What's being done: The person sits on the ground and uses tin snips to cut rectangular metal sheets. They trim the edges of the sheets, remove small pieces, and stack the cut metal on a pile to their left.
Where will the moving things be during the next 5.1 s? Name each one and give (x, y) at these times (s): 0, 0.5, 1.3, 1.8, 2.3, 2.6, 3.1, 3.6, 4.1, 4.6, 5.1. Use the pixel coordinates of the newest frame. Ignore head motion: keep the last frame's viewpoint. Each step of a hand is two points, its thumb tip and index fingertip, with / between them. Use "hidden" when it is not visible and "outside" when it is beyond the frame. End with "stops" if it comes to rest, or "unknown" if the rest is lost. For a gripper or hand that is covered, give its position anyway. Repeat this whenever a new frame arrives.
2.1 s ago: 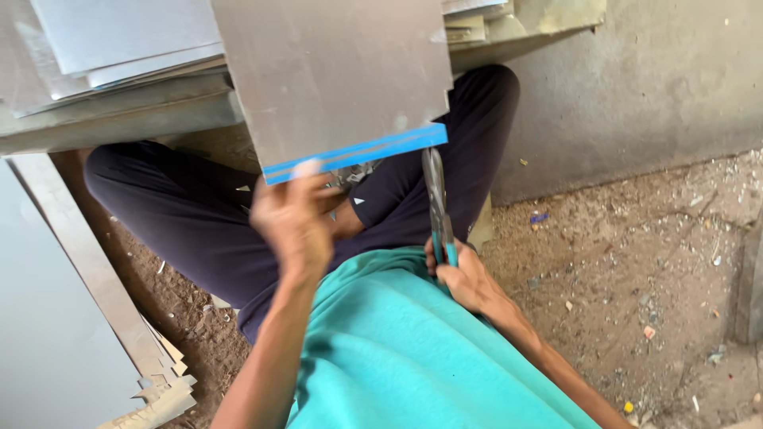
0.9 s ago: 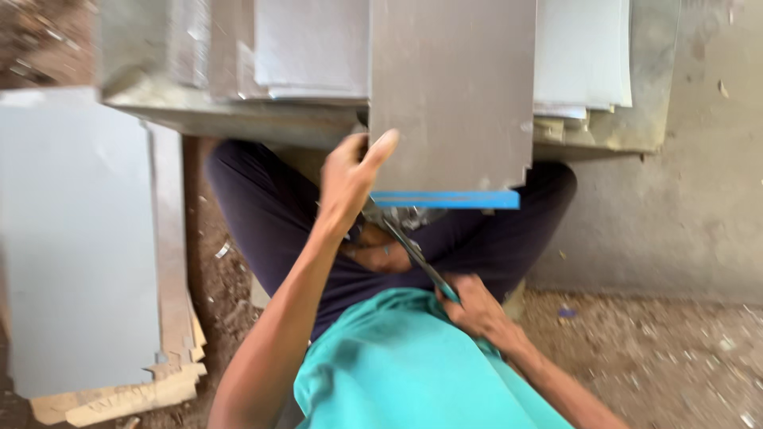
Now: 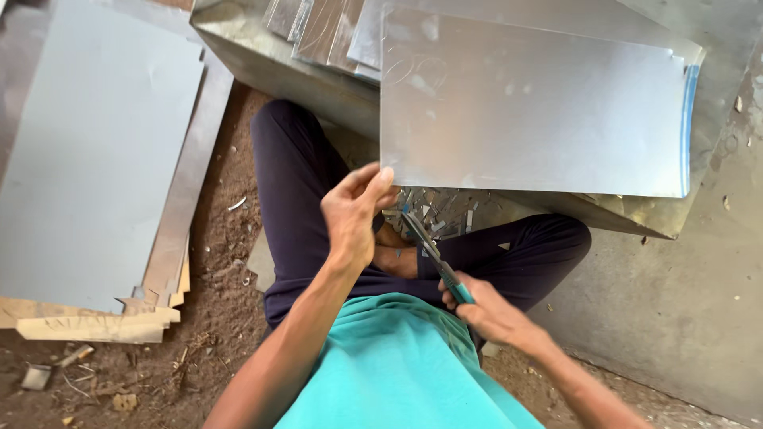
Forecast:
tin snips with teal handles: (439, 262) (444, 229) (485, 281) (472, 267) (476, 266) (474, 275) (516, 283) (521, 278) (485, 293) (446, 239) (452, 240)
metal sheet with blue stripes: (534, 107) (518, 103) (506, 116) (520, 165) (521, 171) (518, 167) (446, 128) (437, 140) (453, 144) (465, 143) (471, 150)
left hand: (385, 175)/(382, 169) (375, 184)/(359, 184) (402, 134)/(402, 162) (439, 200)/(440, 192) (444, 199)/(446, 196) (457, 146)/(440, 170) (541, 220)/(540, 223) (541, 220)/(540, 220) (433, 175)/(417, 175) (427, 199)/(415, 160) (425, 203)/(416, 166)
right hand: (461, 306)/(445, 291) (483, 278)/(455, 261) (484, 327)/(479, 328) (468, 311)/(464, 306) (485, 311)/(478, 309) (495, 322)/(489, 321) (492, 324)/(485, 304) (504, 323)/(493, 317) (486, 338)/(474, 322) (464, 299)/(442, 258) (466, 287)/(462, 288)

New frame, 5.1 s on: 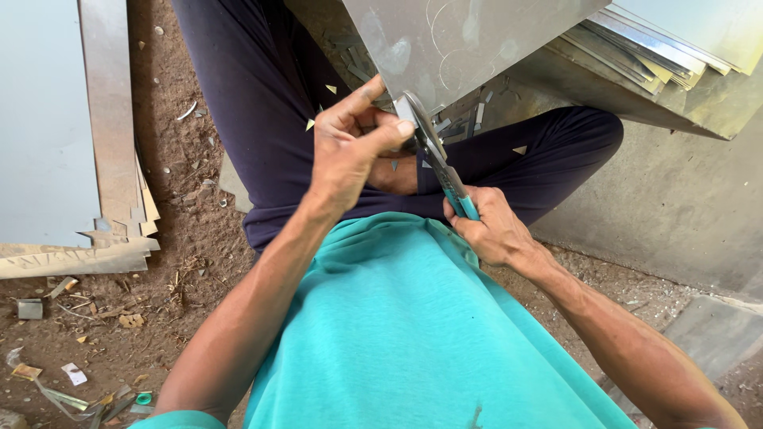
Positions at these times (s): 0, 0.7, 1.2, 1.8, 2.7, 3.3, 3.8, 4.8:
tin snips with teal handles: (440, 164) (481, 177) (498, 179) (475, 178) (339, 120) (321, 143) (415, 168) (413, 173)
metal sheet with blue stripes: (465, 38) outside outside outside hidden (74, 71) stops
plain metal sheet: (697, 21) (697, 21) (697, 21) (697, 21) (697, 21) (697, 21) outside (527, 8)
left hand: (404, 125)/(389, 69) (463, 90)/(458, 83) (525, 120)/(523, 115) (449, 97)/(445, 95) unknown
right hand: (457, 220)/(453, 221) (453, 238)/(444, 212) (469, 230)/(460, 200) (479, 235)/(474, 231) (360, 212)/(346, 202) (343, 216)/(332, 209) (407, 223)/(400, 215) (415, 235)/(410, 232)

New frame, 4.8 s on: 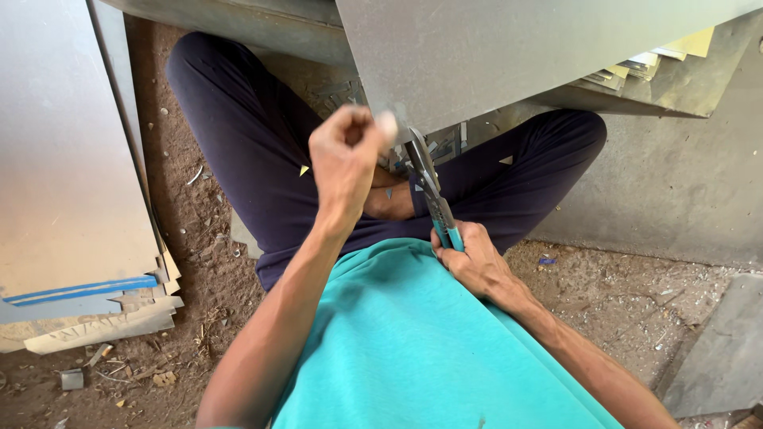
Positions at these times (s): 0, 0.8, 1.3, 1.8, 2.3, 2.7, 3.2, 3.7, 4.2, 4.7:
tin snips with teal handles: (434, 197) (484, 203) (485, 195) (471, 203) (496, 199) (508, 204) (499, 205) (509, 206) (523, 197) (486, 207)
plain metal sheet: (513, 45) (377, 88) (376, 93) (340, 68) (345, 40) (349, 26) (336, 23) (408, 37) (419, 56) (409, 69)
left hand: (384, 108)/(374, 127) (478, 141)/(479, 140) (474, 141)/(476, 140) (467, 132)/(457, 136) (426, 136)/(427, 121) (446, 166)/(443, 127) (406, 142)/(399, 143) (486, 148)/(487, 143) (531, 148)/(524, 145) (471, 127)/(468, 129)
right hand: (443, 252)/(439, 250) (472, 260)/(461, 228) (470, 251)/(462, 244) (484, 248)/(479, 244) (483, 256)/(471, 252) (488, 254)/(476, 248) (484, 255)/(474, 249) (487, 264)/(476, 240) (497, 253)/(490, 236) (479, 269)/(464, 249)

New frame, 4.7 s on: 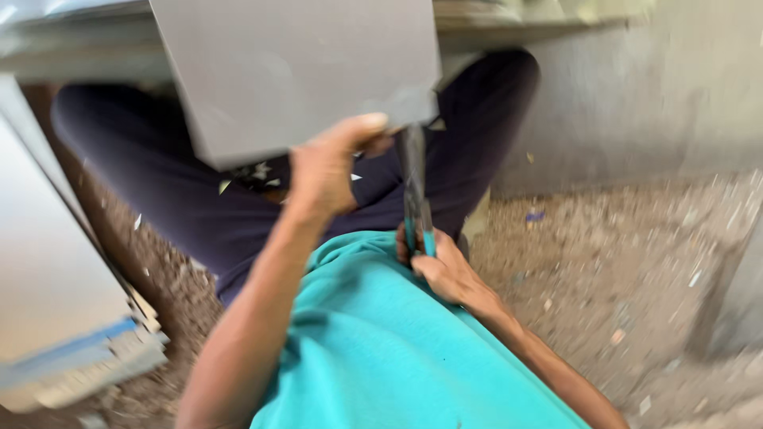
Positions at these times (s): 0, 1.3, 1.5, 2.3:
tin snips with teal handles: (415, 197) (286, 199) (311, 191) (340, 203)
plain metal sheet: (304, 66) (198, 63) (211, 63) (306, 39)
left hand: (364, 119)/(365, 121) (197, 187)/(175, 144) (220, 182)/(202, 141) (204, 130)/(204, 120)
right hand: (417, 263)/(400, 245) (330, 261)/(316, 246) (350, 243)/(351, 238) (357, 261)/(355, 244)

